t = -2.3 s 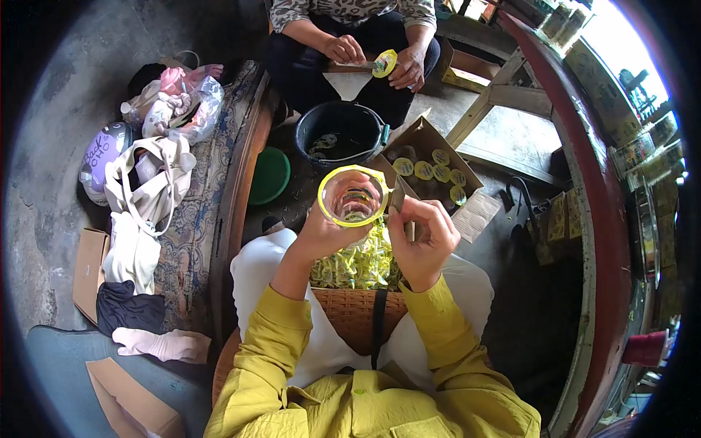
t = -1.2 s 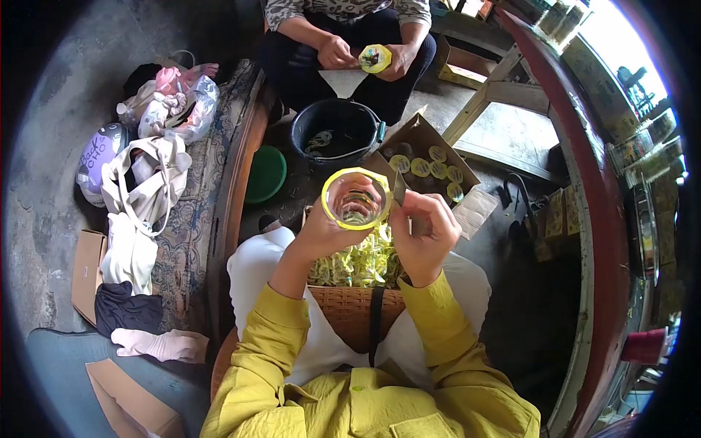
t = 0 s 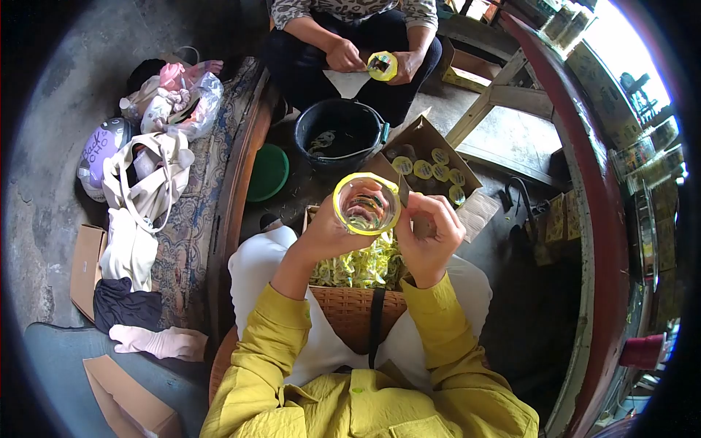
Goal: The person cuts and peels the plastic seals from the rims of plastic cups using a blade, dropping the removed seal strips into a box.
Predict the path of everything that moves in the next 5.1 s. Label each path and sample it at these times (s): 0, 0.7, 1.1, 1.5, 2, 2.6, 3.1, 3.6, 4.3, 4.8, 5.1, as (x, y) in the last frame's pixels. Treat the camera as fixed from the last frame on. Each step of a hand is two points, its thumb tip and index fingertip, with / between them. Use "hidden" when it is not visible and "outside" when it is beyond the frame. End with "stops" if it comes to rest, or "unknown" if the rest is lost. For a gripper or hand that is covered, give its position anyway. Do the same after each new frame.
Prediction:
small metal blade: (403, 192) (396, 190) (388, 195) (388, 199) (399, 193) (407, 192) (401, 197) (406, 193) (400, 199) (400, 198) (403, 193)
left hand: (380, 237)/(377, 187) (376, 241)/(376, 191) (375, 238)/(372, 185) (382, 242)/(380, 189) (379, 242)/(368, 186) (380, 231)/(372, 174) (384, 227)/(371, 173) (383, 236)/(377, 185) (377, 232)/(367, 177) (377, 232)/(371, 183) (379, 242)/(379, 191)

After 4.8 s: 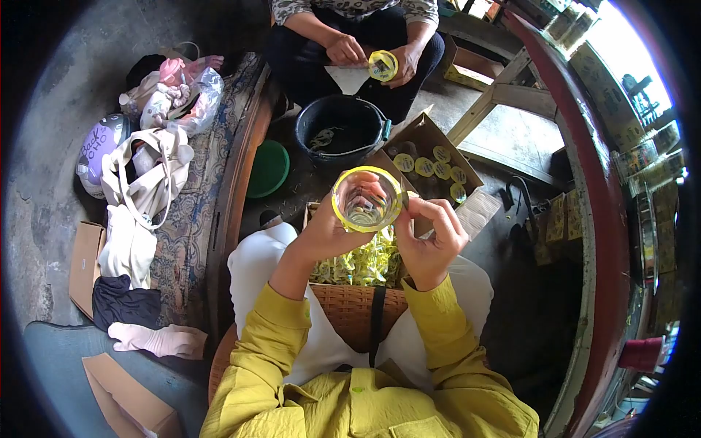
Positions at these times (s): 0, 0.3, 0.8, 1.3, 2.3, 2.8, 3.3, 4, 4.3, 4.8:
left hand: (380, 231)/(374, 181) (381, 240)/(382, 189) (380, 249)/(385, 195) (386, 233)/(368, 182) (381, 246)/(383, 200) (382, 234)/(371, 180) (387, 217)/(368, 166) (387, 227)/(378, 180) (389, 232)/(381, 183) (392, 241)/(389, 192)

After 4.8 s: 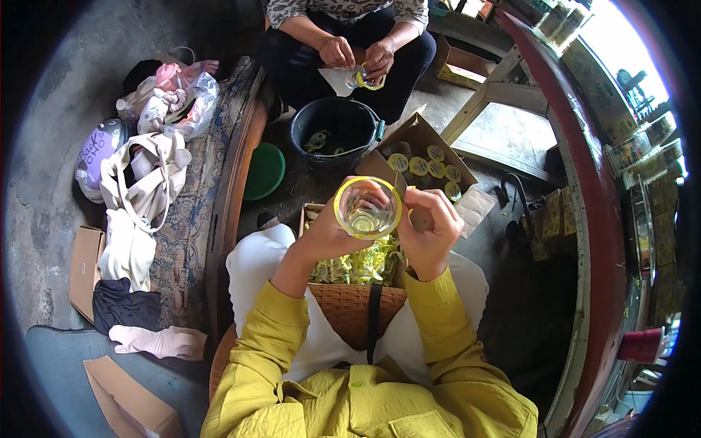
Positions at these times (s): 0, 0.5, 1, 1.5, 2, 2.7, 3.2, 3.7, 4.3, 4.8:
clear plastic cup with yellow rim: (367, 208) (353, 196) (341, 198) (345, 203) (351, 197) (345, 180) (346, 182) (351, 185) (356, 191) (351, 195)
small metal blade: (401, 187) (393, 194) (405, 200) (385, 200) (403, 189) (381, 192) (377, 187) (380, 193) (383, 196) (407, 172)
left hand: (384, 237)/(380, 190) (376, 225)/(369, 180) (349, 225)/(355, 172) (354, 230)/(356, 178) (373, 224)/(356, 174) (366, 200)/(331, 157) (364, 193)/(335, 162) (366, 197)/(328, 166) (364, 196)/(337, 175) (362, 204)/(324, 172)
right hand: (400, 202)/(406, 192) (391, 208)/(398, 200) (399, 212)/(410, 204) (385, 215)/(393, 206) (402, 206)/(420, 181) (394, 205)/(388, 193) (378, 211)/(380, 200) (384, 206)/(391, 194) (389, 200)/(394, 196) (401, 194)/(407, 191)

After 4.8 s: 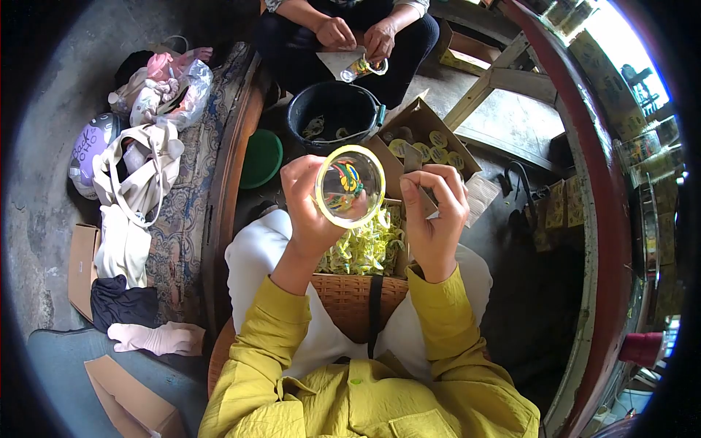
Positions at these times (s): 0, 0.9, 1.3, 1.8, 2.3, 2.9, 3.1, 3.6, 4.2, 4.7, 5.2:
clear plastic cup with yellow rim: (349, 186) (348, 183) (347, 180) (347, 180) (353, 184) (363, 184) (365, 184) (368, 188) (353, 180) (364, 189) (350, 180)
small metal blade: (412, 161) (410, 195) (394, 193) (398, 189) (397, 188) (403, 182) (404, 183) (410, 175) (389, 186) (401, 187) (391, 188)
left hand: (362, 195)/(320, 161) (367, 213)/(349, 158) (365, 211)/(338, 155) (372, 213)/(334, 157) (382, 214)/(337, 159) (383, 213)/(348, 160) (381, 215)/(352, 162) (383, 223)/(359, 160) (373, 212)/(340, 153) (379, 221)/(353, 161) (374, 213)/(340, 155)
right hand: (405, 185)/(411, 182) (406, 197)/(432, 185) (395, 203)/(415, 198) (393, 205)/(417, 199) (394, 201)/(414, 196) (401, 196)/(415, 191) (404, 194)/(417, 190) (412, 190)/(431, 179) (401, 199)/(411, 196) (404, 195)/(415, 194) (400, 200)/(414, 202)

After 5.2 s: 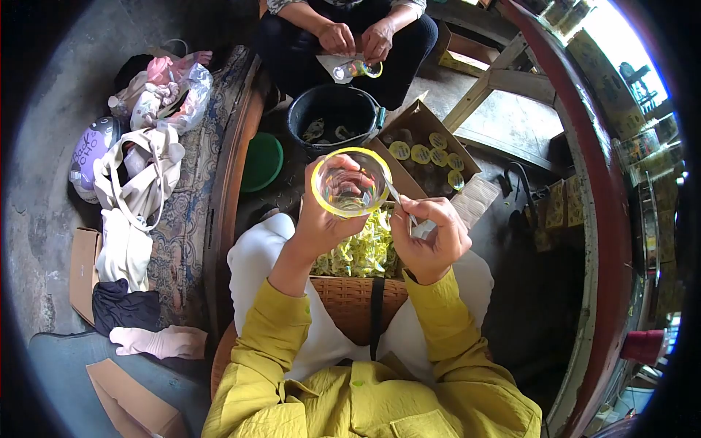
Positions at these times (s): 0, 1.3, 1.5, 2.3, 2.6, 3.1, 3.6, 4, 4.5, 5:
clear plastic cup with yellow rim: (352, 183) (362, 188) (361, 185) (360, 194) (360, 194) (362, 198) (362, 199) (360, 199) (369, 206) (358, 200)
small metal blade: (392, 191) (417, 180) (409, 185) (391, 185) (393, 193) (392, 192) (408, 185) (394, 192) (393, 189) (401, 193)
left hand: (376, 216)/(342, 158) (377, 219)/(356, 161) (371, 216)/(359, 160) (383, 221)/(364, 167) (383, 221)/(366, 168) (385, 226)/(370, 172) (384, 228)/(367, 171) (382, 228)/(367, 171) (389, 238)/(375, 179) (380, 234)/(367, 174)
right hand: (402, 203)/(415, 204) (419, 196)/(436, 195) (419, 196)/(430, 188) (406, 197)/(406, 192) (412, 200)/(411, 194) (406, 199)/(406, 195) (417, 200)/(420, 188) (411, 200)/(410, 195) (411, 197)/(407, 191) (414, 202)/(416, 192)

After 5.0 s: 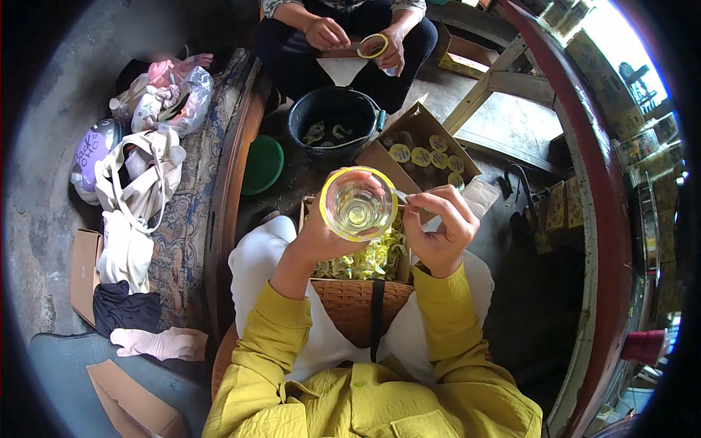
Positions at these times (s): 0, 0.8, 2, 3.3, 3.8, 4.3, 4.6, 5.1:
clear plastic cup with yellow rim: (358, 204) (345, 177) (335, 182) (344, 181) (347, 182) stops
small metal blade: (401, 196) (464, 197) hidden hidden (669, 207) (664, 203) stops
left hand: (380, 237)/(366, 177) (364, 199)/(349, 157) (348, 195)/(335, 173) (356, 196)/(343, 173) (360, 198)/(346, 173) stops
right hand: (413, 205)/(415, 196) (460, 221)/(478, 196) (642, 235)/(638, 232) (670, 229)/(678, 204) (660, 217)/(668, 206) (658, 221)/(661, 209) (657, 224)/(658, 218) (659, 211)/(665, 205)

